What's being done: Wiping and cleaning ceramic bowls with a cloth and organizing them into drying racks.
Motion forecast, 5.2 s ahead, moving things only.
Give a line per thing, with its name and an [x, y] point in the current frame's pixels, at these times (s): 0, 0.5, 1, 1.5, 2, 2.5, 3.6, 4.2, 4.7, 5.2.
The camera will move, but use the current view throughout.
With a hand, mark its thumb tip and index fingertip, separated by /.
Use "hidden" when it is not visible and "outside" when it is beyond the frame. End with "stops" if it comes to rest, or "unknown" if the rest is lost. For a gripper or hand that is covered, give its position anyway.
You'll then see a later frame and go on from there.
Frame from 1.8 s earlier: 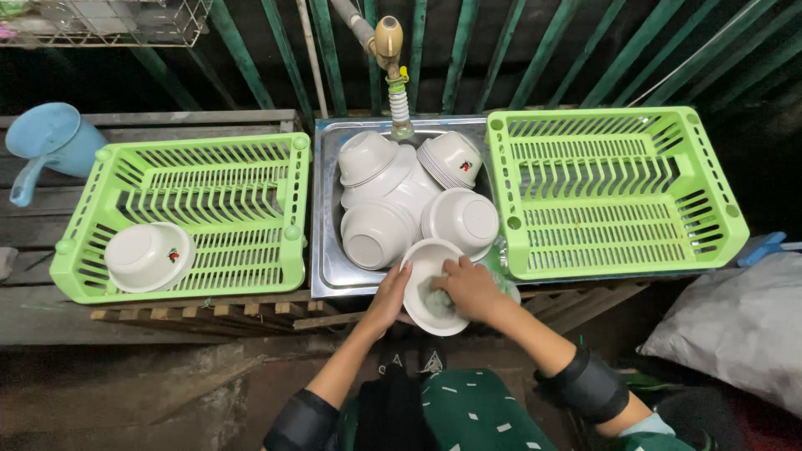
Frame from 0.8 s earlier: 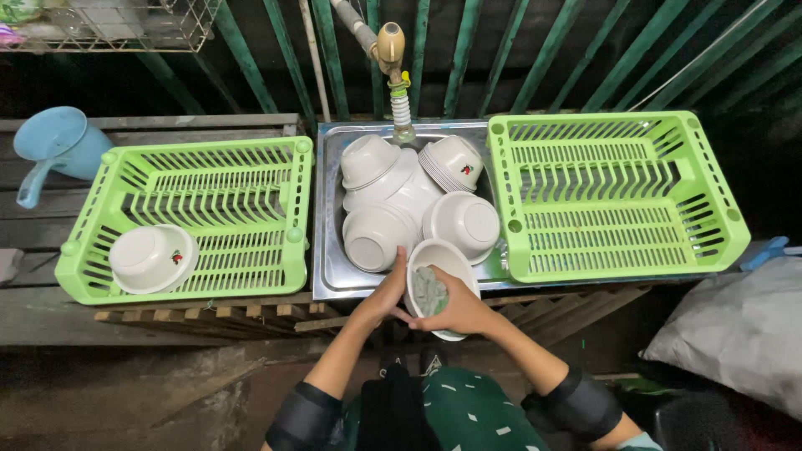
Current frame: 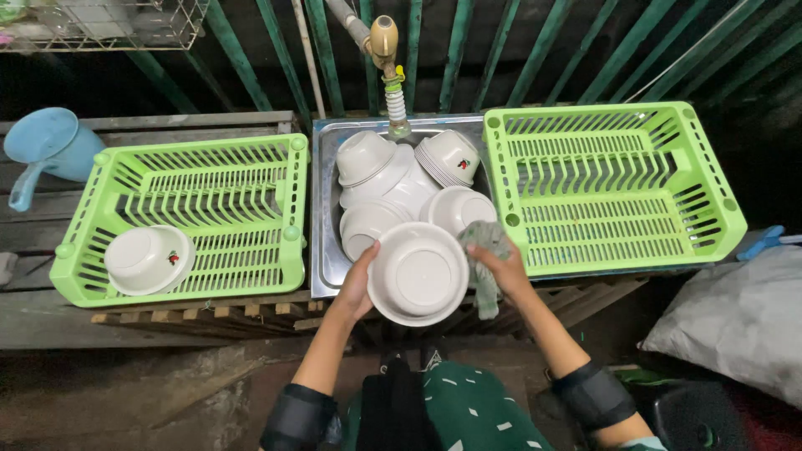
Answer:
white ceramic bowl with rooster print: [419, 274] [429, 270] [423, 266] [423, 264] [429, 263] [431, 270] [419, 255] [417, 249] [418, 234] [423, 238]
gray-green cloth: [485, 257] [447, 246] [461, 276] [446, 262] [449, 255] [475, 293] [442, 255] [442, 244] [457, 253] [463, 264]
left hand: [375, 242]/[396, 243] [407, 250]/[406, 281] [420, 272]/[413, 295] [414, 268]/[421, 279] [422, 265]/[428, 280] [434, 290]/[432, 299] [422, 267]/[428, 279] [422, 261]/[430, 277] [391, 241]/[411, 251] [373, 235]/[396, 220]
right hand: [472, 251]/[473, 235] [448, 242]/[447, 235] [446, 225]/[451, 228] [438, 255]/[444, 239] [443, 258]/[440, 233] [456, 226]/[443, 219] [431, 273]/[428, 244] [439, 248]/[440, 223] [416, 276]/[411, 258] [454, 276]/[470, 254]

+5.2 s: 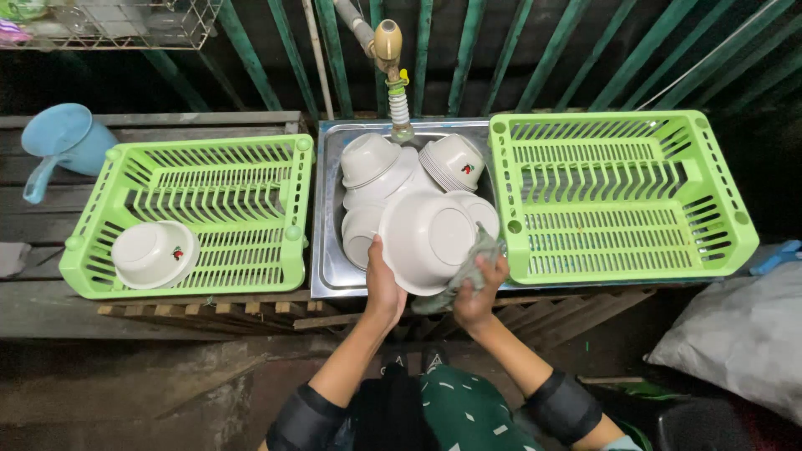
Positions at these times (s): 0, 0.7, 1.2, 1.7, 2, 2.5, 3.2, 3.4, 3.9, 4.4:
white ceramic bowl with rooster print: [427, 243] [426, 259] [430, 271] [417, 260] [445, 285] [443, 272] [450, 263] [453, 265] [445, 272] [443, 277]
gray-green cloth: [466, 271] [456, 305] [482, 311] [448, 309] [502, 312] [504, 288] [556, 266] [571, 255] [550, 243] [551, 249]
left hand: [376, 238]/[401, 224] [438, 265]/[431, 279] [458, 300]/[445, 309] [450, 284]/[437, 290] [468, 338]/[447, 334] [415, 289]/[416, 273] [418, 280]/[415, 236] [422, 281]/[420, 238] [418, 294]/[409, 251] [414, 299]/[402, 250]
right hand: [456, 283]/[473, 261] [461, 249]/[459, 224] [477, 226]/[457, 217] [471, 249]/[468, 219] [482, 221]/[453, 225] [472, 253]/[465, 239] [599, 229]/[580, 231] [617, 223]/[622, 221] [548, 249]/[556, 234] [464, 330]/[494, 242]

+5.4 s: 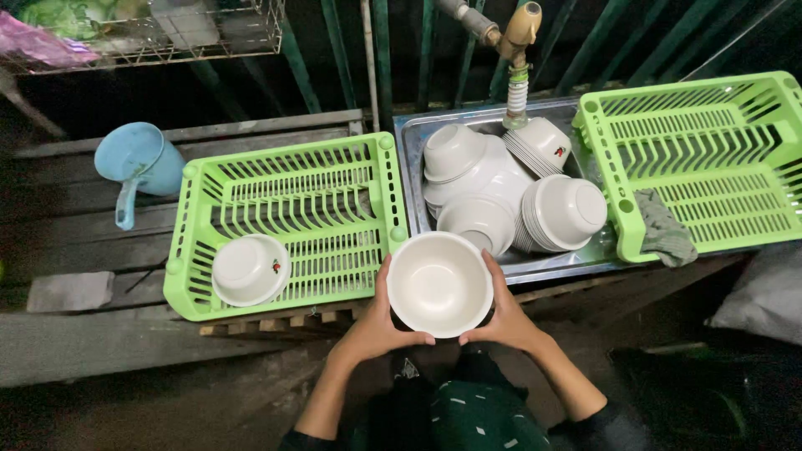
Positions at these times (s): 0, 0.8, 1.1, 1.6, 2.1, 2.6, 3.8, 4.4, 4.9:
white ceramic bowl with rooster print: [439, 284] [465, 284] [463, 286] [386, 295] [281, 293] [235, 245] [246, 269] stops
left hand: [431, 343]/[384, 253] [462, 342]/[409, 253] [462, 346]/[404, 256] [355, 310]/[326, 271] [244, 295]/[245, 287] [240, 270]/[210, 246] [297, 288]/[267, 239] [412, 297]/[383, 235] [450, 317]/[418, 249]
right hand: [459, 344]/[486, 249] [487, 340]/[505, 247] [488, 343]/[504, 247] [425, 294]/[430, 257] [313, 306]/[323, 286] [261, 262]/[265, 215] [326, 282]/[332, 238] [436, 289]/[445, 234] [482, 303]/[492, 242]

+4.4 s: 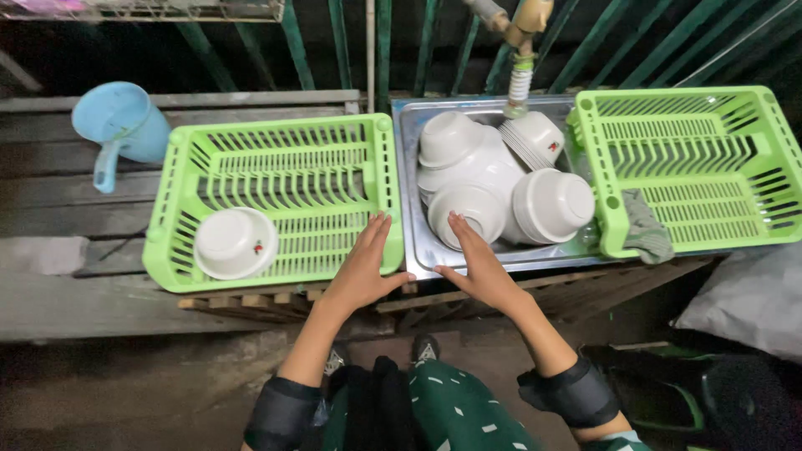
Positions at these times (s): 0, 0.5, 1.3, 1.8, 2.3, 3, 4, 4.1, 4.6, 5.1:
white ceramic bowl: [450, 138] [450, 138] [450, 138] [450, 138] [450, 138] [450, 138] [451, 134] [451, 130] [442, 110] [520, 210]
left hand: [413, 279]/[387, 216] [450, 301]/[422, 232] [435, 326]/[413, 248] [483, 315]/[463, 240] [573, 297]/[534, 227] [496, 208]/[468, 172] [455, 166]/[448, 123] [453, 156]/[442, 117] [444, 130]/[417, 100] [492, 192]/[475, 201]
right hand: [437, 273]/[450, 218] [481, 288]/[495, 229] [453, 330]/[465, 252] [508, 322]/[525, 246] [597, 301]/[606, 230] [584, 281]/[587, 214] [585, 278]/[598, 218] [584, 280]/[591, 218] [585, 279]/[591, 220] [595, 280]/[602, 221]

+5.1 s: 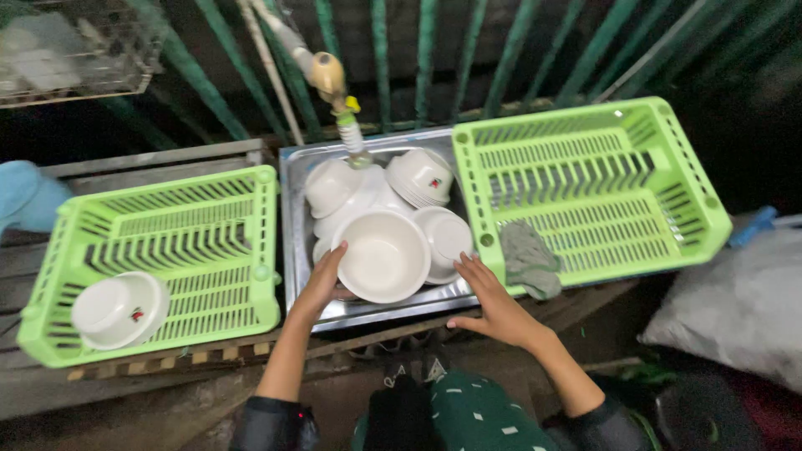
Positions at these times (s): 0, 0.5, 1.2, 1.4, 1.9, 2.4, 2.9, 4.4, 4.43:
gray-green cloth: [529, 258] [529, 258] [520, 246] [530, 239] [423, 288] [417, 302] [427, 293] [424, 327] [423, 329]
white ceramic bowl: [381, 256] [430, 271] [437, 290] [435, 289] [438, 284] [437, 295] [435, 312] [444, 314] [442, 314]
left hand: [343, 242]/[347, 246] [397, 255]/[397, 258] [400, 275]/[402, 273] [395, 271]/[403, 272] [392, 265]/[410, 264] [390, 279]/[404, 270] [403, 293]/[410, 283] [395, 292]/[414, 290] [395, 292]/[413, 290]
right hand: [451, 326]/[456, 262] [516, 270]/[527, 233] [514, 255]/[524, 230] [528, 239]/[549, 216] [432, 309]/[429, 257] [411, 307]/[413, 268] [443, 305]/[429, 290] [419, 324]/[427, 287] [420, 331]/[423, 292]

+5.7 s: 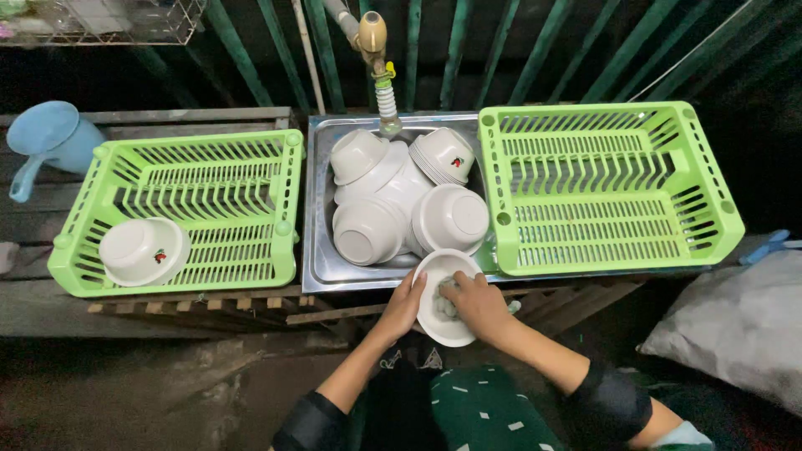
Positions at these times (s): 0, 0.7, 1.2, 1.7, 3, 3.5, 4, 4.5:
gray-green cloth: [446, 298] [443, 313] [431, 265] [453, 319] [427, 258] [434, 291] [419, 258] [438, 303]
white ceramic bowl: [450, 297] [454, 294] [447, 282] [446, 296] [443, 270] [434, 269] [438, 263] [437, 280]
left hand: [422, 274]/[430, 269] [415, 266]/[427, 262] [408, 264]/[419, 259] [414, 267]/[427, 266] [403, 247]/[412, 244] [401, 239]/[411, 240] [395, 237]/[410, 241] [406, 249]/[416, 250]
right hand: [461, 312]/[441, 296] [441, 318]/[430, 294] [439, 287]/[438, 251] [451, 330]/[431, 309] [425, 263]/[434, 235] [446, 299]/[424, 284] [413, 254]/[428, 232] [447, 311]/[427, 297]

